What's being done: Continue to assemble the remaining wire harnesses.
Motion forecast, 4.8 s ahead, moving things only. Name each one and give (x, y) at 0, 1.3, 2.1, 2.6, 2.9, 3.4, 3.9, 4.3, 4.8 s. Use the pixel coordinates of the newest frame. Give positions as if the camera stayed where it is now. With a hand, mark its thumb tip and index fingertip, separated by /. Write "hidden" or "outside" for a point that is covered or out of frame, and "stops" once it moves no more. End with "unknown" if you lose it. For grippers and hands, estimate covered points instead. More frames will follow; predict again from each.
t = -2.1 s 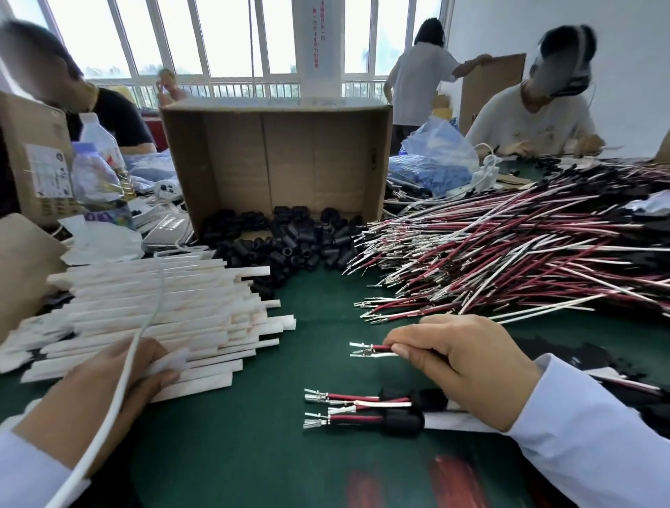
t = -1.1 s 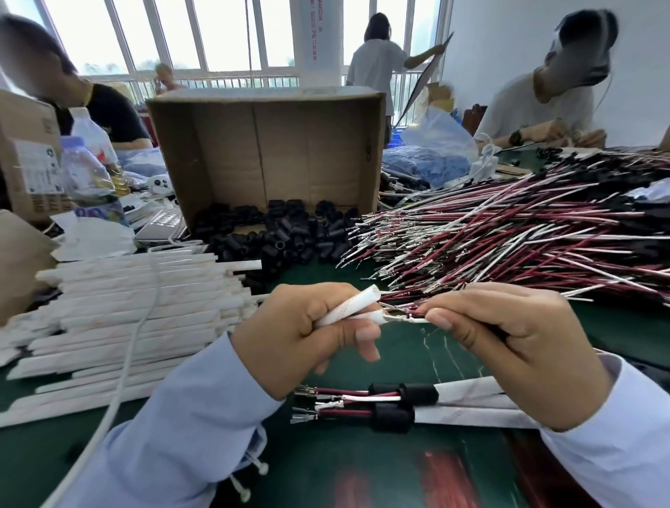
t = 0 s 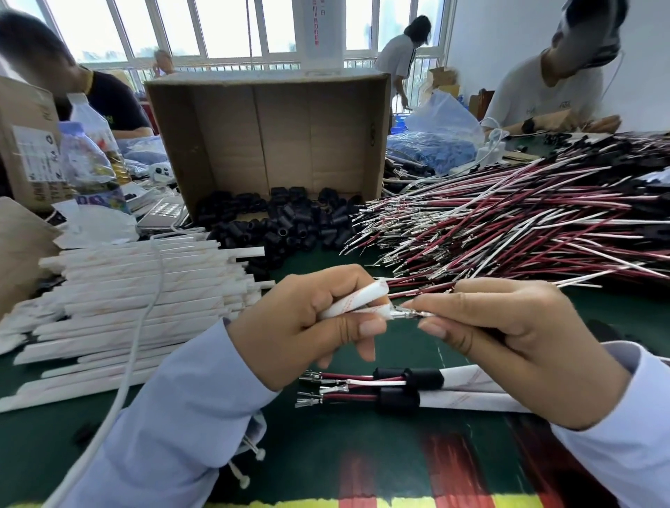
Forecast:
red and white wire harness: (513, 335) (473, 354) (458, 323) (394, 340) (412, 330) (473, 315) (512, 314) (517, 307) (535, 288)
white tube sleeve: (293, 325) (298, 353) (337, 345) (373, 342) (411, 332) (531, 320) (582, 328) (580, 324) (597, 308)
white tube sleeve: (304, 323) (321, 345) (331, 347) (383, 334) (407, 308) (299, 316) (260, 229) (253, 214) (269, 306)
left hand: (387, 315)/(384, 323) (400, 359)/(389, 357) (412, 333)/(380, 327) (475, 335)/(436, 338) (512, 315)/(448, 326) (378, 303)/(361, 330) (288, 246)/(274, 229) (283, 211)/(281, 216) (346, 234)/(368, 240)
right hand: (429, 318)/(401, 301) (399, 352)/(381, 333) (457, 365)/(450, 291) (450, 379)/(459, 345) (478, 318)/(499, 341) (378, 336)/(359, 304) (384, 285)/(382, 287) (397, 280)/(388, 288) (427, 250)/(402, 228)

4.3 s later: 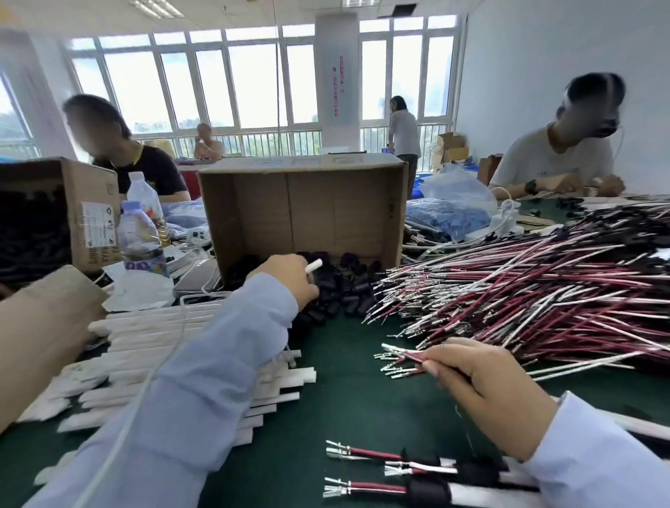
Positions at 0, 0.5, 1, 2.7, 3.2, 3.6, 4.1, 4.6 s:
red and white wire harness: (544, 398) (558, 392) (562, 391) (502, 441) (530, 444) stops
white tube sleeve: (612, 419) (622, 412) (622, 406) (543, 438) (562, 442) stops
white tube sleeve: (285, 288) (307, 394) (311, 400) (337, 399) (359, 389) (555, 291) (537, 299) (346, 377)
black ferrite ring: hidden (390, 330) (394, 346) (438, 437) (448, 448) stops
red and white wire harness: hidden hidden hidden (608, 365) (660, 346) (656, 234) (628, 291) (615, 388)
left hand: (311, 284)/(309, 288) (375, 323)/(395, 327) (378, 338)/(402, 344) (434, 439)/(393, 422) (466, 427)/(435, 410) (646, 286)/(617, 253) (614, 286)/(616, 282) (445, 354)/(424, 365)
right hand: (421, 360)/(413, 367) (451, 344)/(427, 320) (444, 349)/(424, 344) (583, 368)/(582, 341) (660, 349)/outside unknown

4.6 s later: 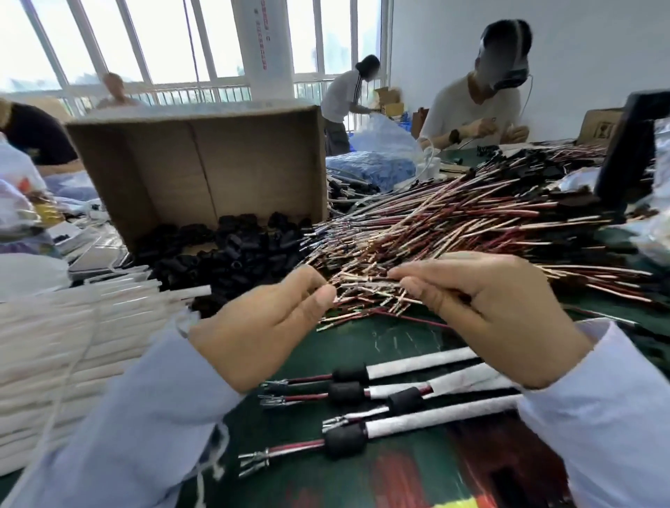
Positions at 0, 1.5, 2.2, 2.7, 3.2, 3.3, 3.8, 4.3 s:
white tube sleeve: (246, 330) (268, 368) (292, 406) (416, 337) (384, 358) (391, 362) (399, 337) (487, 296)
red and white wire harness: (492, 299) (405, 349) (293, 405) (384, 346) (352, 365) (360, 367) (358, 342) (444, 307)
red and white wire harness: (520, 335) (520, 335) (520, 335) (520, 335) (518, 318) (513, 302) (491, 300) hidden
left hand: (343, 291)/(332, 307) (384, 358)/(360, 368) (430, 381)/(387, 397) (431, 352)/(429, 326) (411, 389)/(395, 355) (417, 410)/(394, 360) (389, 338)/(387, 336) (335, 326)/(312, 373)
right hand: (408, 279)/(384, 271) (373, 349)/(372, 363) (394, 402)/(407, 391) (537, 328)/(538, 343) (601, 359)/(560, 312) (602, 320)/(577, 301) (474, 306)/(459, 253) (370, 326)/(369, 311)

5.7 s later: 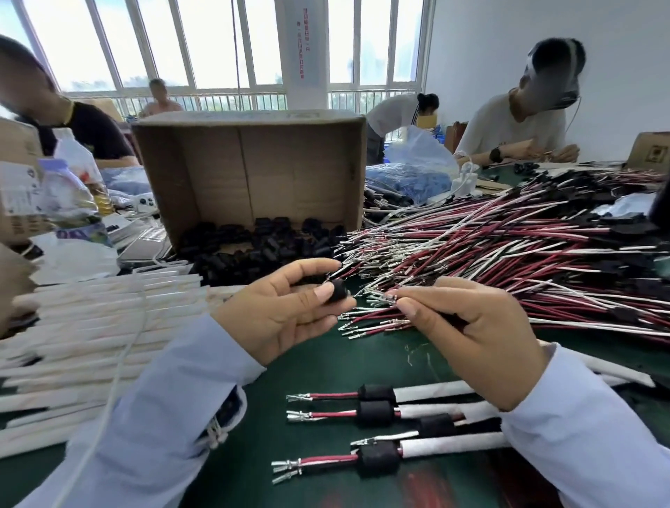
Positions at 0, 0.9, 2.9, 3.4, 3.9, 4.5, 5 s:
white tube sleeve: (581, 359) (563, 370) (484, 421) stops
red and white wire harness: (534, 344) (516, 356) (454, 416) stops
black ferrite ring: (335, 291) (354, 321) (399, 411) stops
red and white wire harness: hidden hidden hidden hidden (533, 334) (539, 359) (528, 346)
white tube sleeve: hidden hidden hidden hidden (63, 432) (76, 435) (287, 354)
left hand: (329, 291)/(342, 270) (355, 319)/(365, 310) unknown
right hand: (406, 300)/(386, 288) (382, 328)/(366, 323) unknown

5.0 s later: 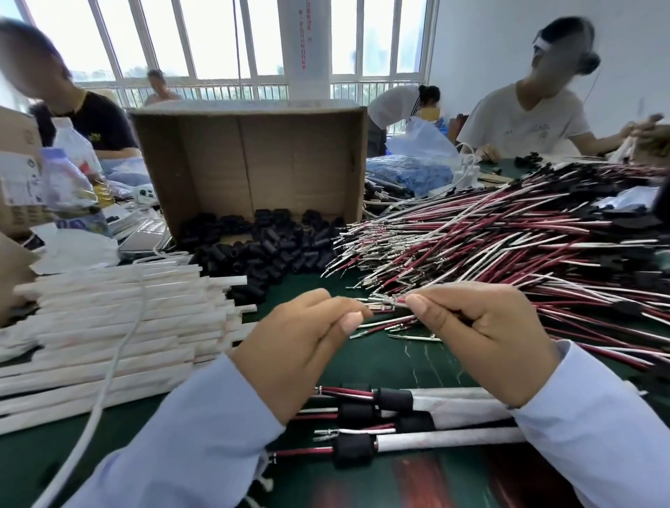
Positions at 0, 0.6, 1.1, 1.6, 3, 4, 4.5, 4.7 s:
red and white wire harness: (523, 335) (525, 347) (517, 345) (448, 322) hidden (515, 382) (500, 347) (501, 351)
white tube sleeve: (283, 340) (296, 350) (295, 356) (275, 347) hidden (565, 390) (552, 352) (545, 362)
black ferrite ring: hidden hidden hidden hidden hidden hidden (299, 282) (328, 339)
left hand: (359, 304)/(375, 309) (372, 310)/(383, 321) (382, 324)/(379, 322) (352, 306)/(328, 332) unknown
right hand: (419, 297)/(408, 305) (420, 311)/(405, 309) (414, 323)/(404, 333) (441, 322)/(422, 311) unknown

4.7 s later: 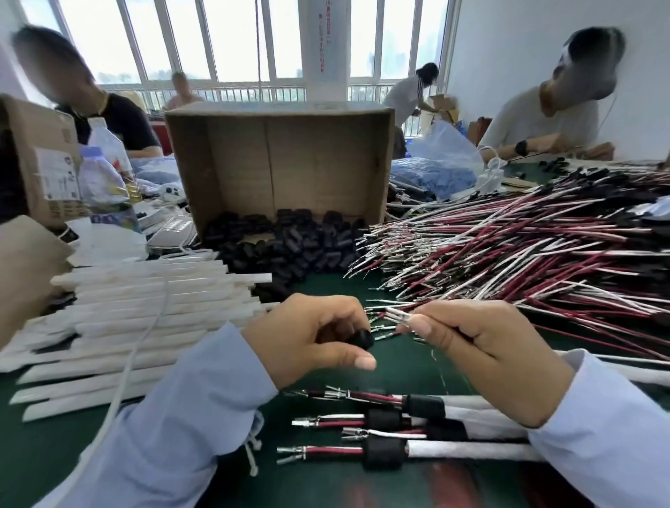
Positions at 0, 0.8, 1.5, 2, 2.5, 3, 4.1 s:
red and white wire harness: (544, 358) (537, 355) (534, 351) (529, 354) (528, 355) (529, 361) (515, 367)
white tube sleeve: (607, 370) (592, 363) (594, 356) (582, 360) (576, 359) (578, 364) (567, 366)
black ferrite ring: (359, 339) (369, 331) (368, 327) (360, 318) (354, 304) (358, 322) (422, 361)
left hand: (378, 365)/(367, 342) (388, 355)/(383, 339) (393, 348)/(384, 334) (386, 333)/(384, 321) (374, 316)/(381, 315) (384, 331)/(381, 328) (407, 357)/(409, 351)
right hand: (415, 318)/(420, 342) (406, 325)/(384, 332) (407, 330)/(392, 338) (408, 328)/(387, 312) (411, 329)/(388, 308) (408, 335)/(379, 315) (397, 366)/(413, 364)

